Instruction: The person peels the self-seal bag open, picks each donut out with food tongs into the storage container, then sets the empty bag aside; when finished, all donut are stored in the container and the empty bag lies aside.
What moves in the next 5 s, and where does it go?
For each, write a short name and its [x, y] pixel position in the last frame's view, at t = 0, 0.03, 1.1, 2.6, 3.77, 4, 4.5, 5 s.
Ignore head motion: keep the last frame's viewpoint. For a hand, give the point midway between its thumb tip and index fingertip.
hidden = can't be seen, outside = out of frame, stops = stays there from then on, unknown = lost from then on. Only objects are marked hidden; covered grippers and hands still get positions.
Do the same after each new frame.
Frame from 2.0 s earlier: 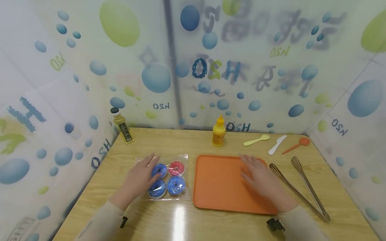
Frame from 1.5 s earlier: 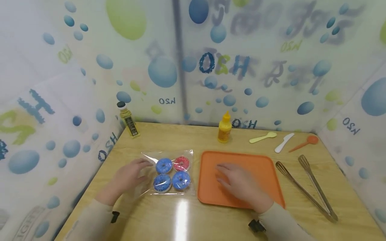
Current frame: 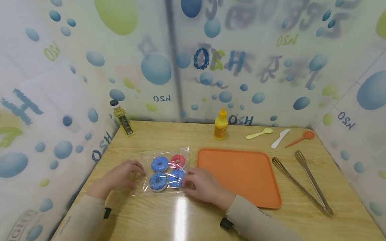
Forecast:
right hand: [181, 190] [181, 190] [187, 185] [183, 166] [186, 167] [189, 167] [194, 171] [189, 165]

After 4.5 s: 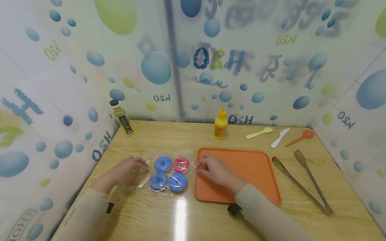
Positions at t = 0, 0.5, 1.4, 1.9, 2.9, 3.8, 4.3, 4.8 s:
left hand: [139, 177] [140, 176] [140, 177] [140, 177] [144, 170] [173, 168] stops
right hand: [194, 170] [188, 164] [194, 166] [199, 168] [197, 171] stops

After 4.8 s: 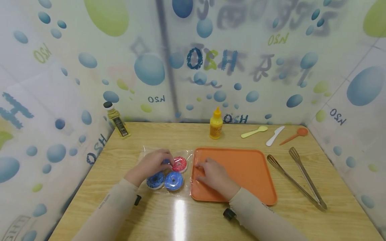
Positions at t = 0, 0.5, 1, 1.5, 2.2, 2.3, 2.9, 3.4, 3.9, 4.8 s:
right hand: [193, 173] [193, 172] [193, 173] [193, 173] [185, 168] [184, 169] [186, 166] [196, 159] [240, 162] [298, 173]

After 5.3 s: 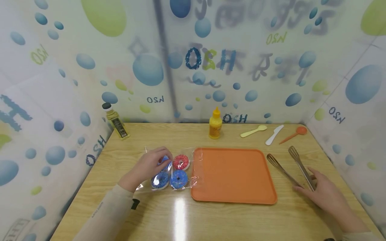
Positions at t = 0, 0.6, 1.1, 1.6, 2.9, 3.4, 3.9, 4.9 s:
metal food tongs: [298, 177] [296, 170] [263, 167] [235, 170] [212, 166] [213, 166] [221, 169] [253, 171]
red sprinkled donut: [181, 162] [181, 162] [181, 162] [181, 162] [181, 162] [182, 163] [186, 163] [219, 161]
right hand: [299, 177] [296, 175] [261, 172] [233, 171] [208, 166] [210, 167] [216, 169] [253, 173]

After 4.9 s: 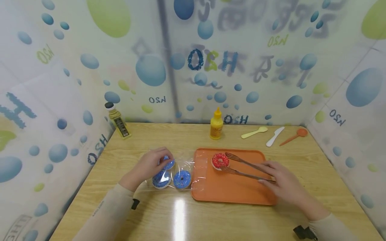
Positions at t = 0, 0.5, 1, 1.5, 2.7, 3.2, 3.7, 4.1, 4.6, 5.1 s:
metal food tongs: [253, 171] [280, 171] [282, 170] [271, 170] [224, 177] [218, 174] [216, 174] [221, 174] [234, 176] [252, 168]
red sprinkled donut: [220, 161] [245, 159] stops
blue sprinkled donut: [182, 179] [182, 179] [182, 179] [182, 179] [182, 179] [182, 179] [180, 180] [185, 176] [199, 174] [217, 161]
right hand: [253, 174] [279, 173] [280, 173] [270, 173] [222, 177] [215, 175] [213, 175] [218, 176] [233, 177] [251, 171]

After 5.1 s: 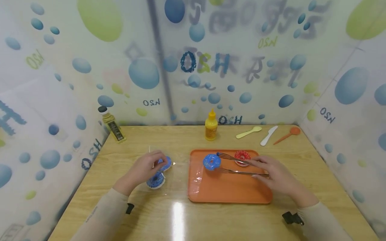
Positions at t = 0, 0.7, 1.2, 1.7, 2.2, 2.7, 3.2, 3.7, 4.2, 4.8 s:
metal food tongs: [246, 167] [248, 165] [247, 165] [229, 174] [215, 175] [213, 176] [197, 176] [191, 176] [187, 178] [196, 179]
right hand: [245, 170] [244, 167] [245, 167] [228, 176] [212, 177] [211, 177] [195, 178] [186, 178] [184, 179] [195, 179]

